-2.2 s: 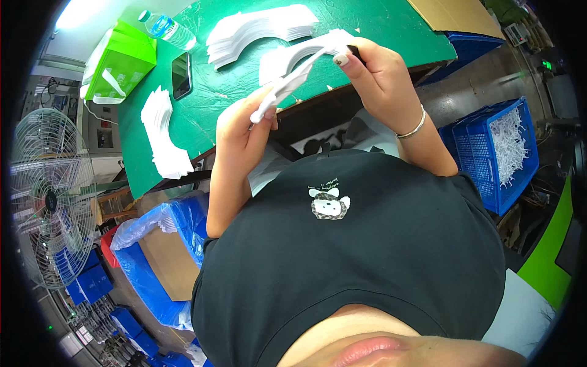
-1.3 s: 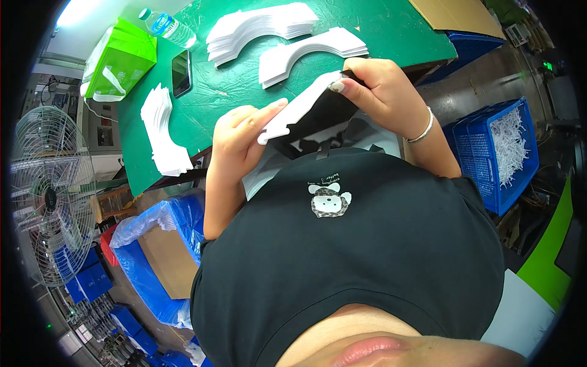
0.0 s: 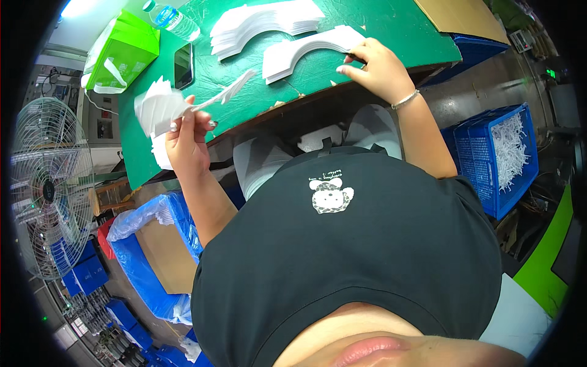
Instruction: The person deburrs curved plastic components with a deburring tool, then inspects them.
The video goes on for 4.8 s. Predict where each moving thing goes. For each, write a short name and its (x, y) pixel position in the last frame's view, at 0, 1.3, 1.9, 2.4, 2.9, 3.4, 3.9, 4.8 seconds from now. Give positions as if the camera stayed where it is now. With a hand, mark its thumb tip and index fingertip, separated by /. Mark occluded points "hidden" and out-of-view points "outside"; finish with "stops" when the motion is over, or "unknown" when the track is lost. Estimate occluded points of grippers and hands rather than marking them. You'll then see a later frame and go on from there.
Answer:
small black deburring tool: (356, 58) (372, 66) (371, 66) (365, 71) (366, 71) (368, 74) (370, 72) (371, 70)
curved white plastic component: (197, 107) (154, 122) (151, 131) (162, 129) hidden hidden hidden hidden
curved white plastic component: (313, 40) (305, 64) (299, 70) (303, 81) (305, 77) (309, 78) (312, 74) (315, 71)
stack of curved white plastic components: (161, 138) (161, 138) (161, 138) (161, 138) (154, 138) (130, 130) (145, 136) (139, 137)
left hand: (191, 113)/(192, 98) (162, 131)/(146, 114) (160, 135)/(141, 120) (158, 132)/(150, 125) (168, 126)/(173, 132) (152, 132)/(138, 129) (166, 131)/(145, 129) (160, 103)/(133, 95)
right hand: (345, 69)/(354, 60) (363, 71)/(363, 66) (361, 75)/(359, 70) (359, 80)/(358, 75) (358, 81)/(357, 75) (359, 82)/(358, 76) (361, 79)/(362, 75) (361, 78)/(367, 76)

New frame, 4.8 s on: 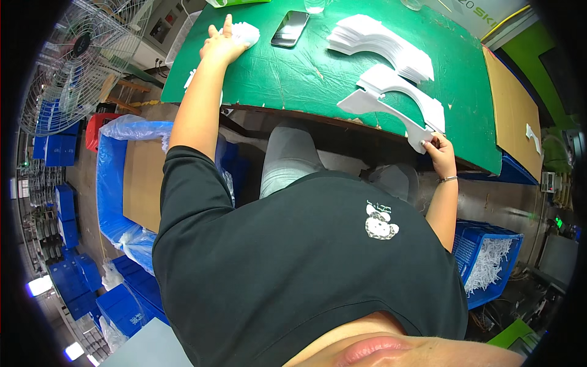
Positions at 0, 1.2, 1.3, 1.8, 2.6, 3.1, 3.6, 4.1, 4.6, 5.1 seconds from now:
small black deburring tool: (434, 141) (361, 77) (336, 66) (313, 55) (325, 52) (348, 47) (382, 44) (393, 49) (406, 105) (415, 114)
curved white plastic component: (393, 112) (383, 88) (383, 88) (383, 88) (383, 88) (383, 88) (386, 91) (388, 95) (390, 98) (395, 100)
stack of curved white plastic components: (218, 57) (283, 78) (279, 79) (267, 84) (272, 81) (290, 87) (260, 104) (274, 110) (233, 80) (227, 72)
left hand: (246, 42)/(226, 17) (298, 82)/(288, 61) (301, 83)/(291, 61) (305, 86)/(289, 61) (285, 95)/(279, 70) (280, 105)/(289, 69) (300, 118)/(304, 80) (299, 122)/(301, 83) (246, 71)/(238, 66) (232, 69)/(218, 73)
right hand: (423, 142)/(428, 143) (352, 77)/(366, 65) (327, 68)/(344, 57) (306, 60)/(319, 47) (311, 55)/(322, 47) (361, 36)/(350, 45) (394, 34)/(366, 45) (411, 43)/(374, 44) (401, 111)/(405, 98) (411, 122)/(416, 113)

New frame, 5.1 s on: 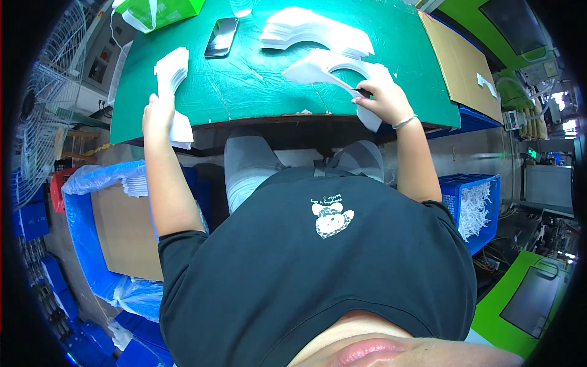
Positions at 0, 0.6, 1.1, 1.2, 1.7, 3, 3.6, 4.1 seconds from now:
small black deburring tool: (363, 92) (380, 105) (349, 116) (347, 118) (351, 123) (362, 140) (360, 143) (359, 145)
curved white plastic component: (339, 83) (337, 121) (338, 130) (337, 129) (342, 136) (344, 155) stops
left hand: (172, 92)/(160, 99) (311, 106)/(323, 101) (322, 123)/(333, 117) (320, 123)/(331, 118) (324, 130)/(336, 123) (331, 153)/(342, 148) (338, 162)/(347, 154) (336, 162)/(342, 155)
right hand: (361, 100)/(364, 90) (375, 105)/(374, 103) (359, 120)/(349, 107) (356, 123)/(347, 109) (361, 127)/(351, 112) (371, 138)/(357, 130) (369, 135)/(355, 131) (365, 146)/(351, 139)

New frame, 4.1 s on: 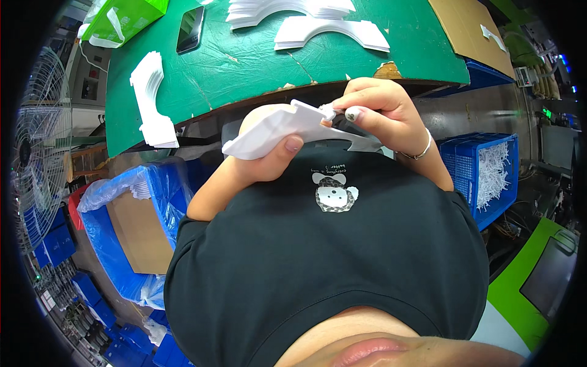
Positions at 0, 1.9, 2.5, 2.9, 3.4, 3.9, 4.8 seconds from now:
small black deburring tool: (339, 117) hidden (345, 98) (371, 40) (378, 46) (366, 54) (345, 70)
curved white plastic component: (328, 133) (338, 74) (255, 61) (246, 75) (267, 95) (260, 112) (274, 147)
left hand: (309, 143)/(321, 131) (341, 85)/(350, 72) (281, 65)/(291, 81) (231, 65)/(250, 33) (259, 86)/(282, 51) (254, 103)/(276, 62) (314, 111)/(320, 78)
right hand: (346, 117)/(328, 111) (332, 145)/(346, 145) (329, 107)/(338, 102) (367, 50)/(355, 57) (368, 51)/(354, 63) (372, 57)/(355, 72) (332, 77)/(339, 86)

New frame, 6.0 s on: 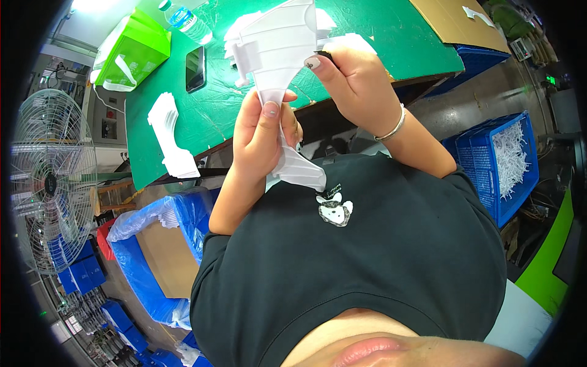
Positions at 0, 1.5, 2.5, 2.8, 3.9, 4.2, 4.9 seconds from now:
small black deburring tool: (324, 56) (353, 71) (358, 51) (355, 47) (345, 46) (351, 48) (352, 64)
curved white plastic component: (272, 106) (291, 95) (188, 128) (152, 140) (136, 174) (140, 144) (164, 138)
curved white plastic component: (326, 41) (326, 41) (326, 41) (326, 41) (326, 41) (328, 55) (334, 65)
left hand: (268, 103)/(290, 94) (259, 114)/(264, 101) (213, 117)/(218, 101) (199, 137)/(201, 115) (205, 184)/(195, 160) (186, 164)/(185, 121) (175, 134)/(164, 128)
right hand: (309, 64)/(324, 70) (343, 76)/(359, 86) (352, 53)/(350, 41) (349, 54)/(348, 39) (346, 54)/(344, 43) (349, 55)/(353, 48) (337, 79)/(343, 73)

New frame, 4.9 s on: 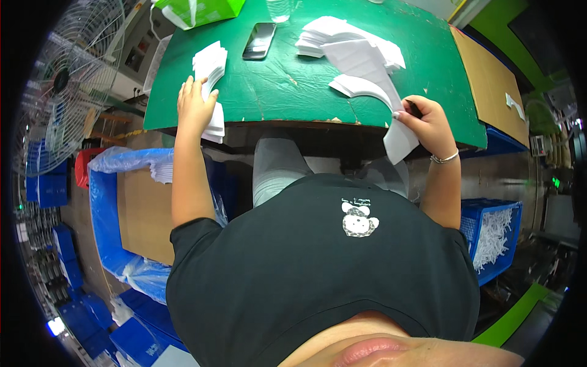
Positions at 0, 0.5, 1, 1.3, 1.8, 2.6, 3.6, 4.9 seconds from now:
small black deburring tool: (414, 109) (400, 109) (368, 126) (368, 118) (368, 128) (379, 120) (375, 154) (383, 131)
curved white plastic component: (394, 101) (354, 125) (359, 141) (360, 149) (360, 145) (361, 161) (355, 170) (339, 98)
left hand: (214, 90)/(206, 80) (318, 106)/(332, 103) (324, 130)/(337, 127) (330, 142)/(337, 136) (333, 139)/(341, 131) (327, 157)/(334, 140) (312, 174)/(322, 149) (352, 103)/(356, 94)
right hand: (396, 115)/(401, 112) (392, 117)/(380, 113) (374, 132)/(366, 116) (381, 128)/(377, 111) (378, 135)/(373, 117) (386, 130)/(380, 115) (385, 158)/(370, 147) (385, 138)/(378, 137)

